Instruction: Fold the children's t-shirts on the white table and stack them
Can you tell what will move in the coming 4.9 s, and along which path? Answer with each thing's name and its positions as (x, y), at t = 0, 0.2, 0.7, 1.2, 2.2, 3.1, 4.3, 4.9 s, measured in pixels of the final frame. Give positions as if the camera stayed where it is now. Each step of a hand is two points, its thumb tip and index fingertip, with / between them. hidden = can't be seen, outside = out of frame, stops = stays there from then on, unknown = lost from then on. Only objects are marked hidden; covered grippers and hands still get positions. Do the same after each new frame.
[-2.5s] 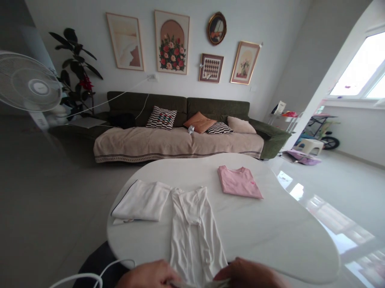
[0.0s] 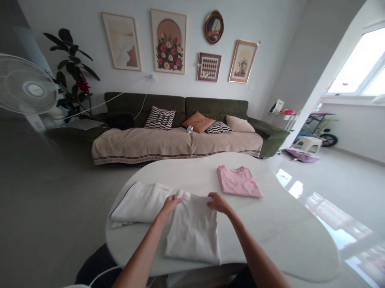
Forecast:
white t-shirt with pink cartoon print: (194, 226) (200, 196) (202, 226) (203, 237) (207, 229) (208, 223) (251, 191) (245, 172)
right hand: (211, 205)/(208, 201) (218, 193)/(214, 189) (213, 242)/(206, 237) (227, 221)/(218, 220) (223, 206)/(223, 208) (216, 218)/(218, 206) (246, 201)/(243, 199) (255, 184)/(251, 178)

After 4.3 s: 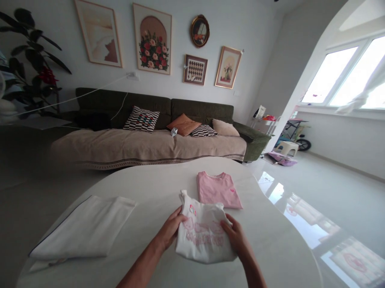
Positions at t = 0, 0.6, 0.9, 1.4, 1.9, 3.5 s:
white t-shirt with pink cartoon print: (204, 230) (219, 184) (216, 184) (194, 198) stops
white number 7 jersey with navy trim: (87, 226) (87, 226) (87, 226) (88, 226) (100, 230) outside
left hand: (187, 219)/(190, 205) (206, 193)/(203, 183) (196, 203)/(197, 194) (109, 236)/(110, 227) (108, 248)/(114, 239) (74, 232)/(90, 221)
right hand: (220, 221)/(218, 216) (235, 194)/(232, 187) (214, 199)/(213, 191) (184, 265)/(184, 250) (157, 277)/(165, 253) (268, 253)/(269, 242)

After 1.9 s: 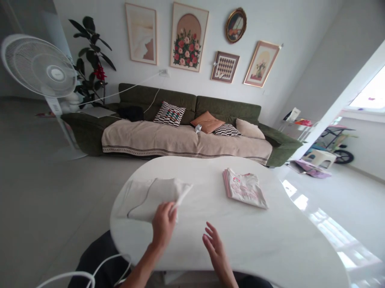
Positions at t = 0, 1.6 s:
white number 7 jersey with navy trim: (159, 198) (254, 259)
left hand: (175, 209)/(176, 205) (189, 188)/(191, 185)
right hand: (207, 237)/(208, 224) (320, 225)/(318, 222)

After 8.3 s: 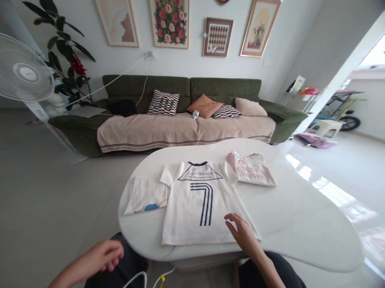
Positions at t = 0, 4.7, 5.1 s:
white number 7 jersey with navy trim: (202, 202) (212, 206) (214, 203)
left hand: (130, 245)/(127, 251) (227, 229)/(226, 222) (208, 169)/(209, 169)
right hand: (228, 222)/(224, 220) (231, 179)/(232, 183) (227, 170)/(225, 172)

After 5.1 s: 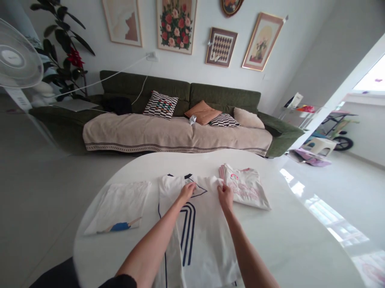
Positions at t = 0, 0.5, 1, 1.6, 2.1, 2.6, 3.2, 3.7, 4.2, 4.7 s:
white number 7 jersey with navy trim: (197, 226) (186, 234) (183, 235) (181, 234) (182, 236) (184, 244) (184, 278) (190, 232) (190, 228) (189, 229)
left hand: (195, 184)/(197, 184) (185, 179)/(189, 186) (182, 180)/(182, 181) (184, 186)/(183, 175) (199, 210)/(197, 195) outside/(197, 257) outside (177, 209)/(179, 205) (177, 202)/(179, 200) (166, 234)/(166, 234)
right hand: (217, 188)/(215, 189) (214, 257)/(213, 234) (214, 273)/(206, 269) (199, 287)/(200, 251) outside/(194, 267) outside outside (204, 207)/(203, 208) (207, 203)/(208, 196) (182, 217)/(183, 203)

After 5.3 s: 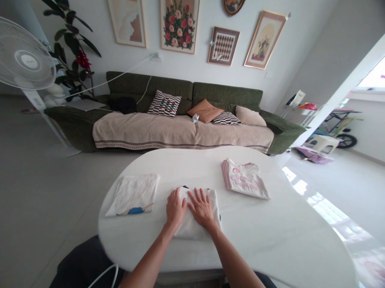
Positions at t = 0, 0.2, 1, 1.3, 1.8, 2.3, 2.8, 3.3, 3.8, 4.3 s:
white number 7 jersey with navy trim: (196, 213) (197, 213) (195, 210) (200, 192) (197, 212) (195, 221) (200, 220) (201, 218) (208, 224) (251, 178)
left hand: (182, 200)/(179, 192) (181, 200)/(182, 191) (182, 191)/(182, 190) (183, 207)/(192, 199) (180, 217)/(190, 208) (201, 252)/(208, 246) (187, 227)/(190, 218) (185, 218)/(182, 213) (195, 216)/(197, 215) (235, 175)/(233, 169)
right hand: (189, 204)/(190, 192) (195, 201)/(197, 189) (214, 193)/(213, 190) (231, 199)/(227, 190) (188, 237)/(183, 228) (223, 236)/(210, 231) (217, 233)/(215, 218) (225, 228)/(226, 222) (227, 224)/(223, 217) (268, 179)/(265, 175)

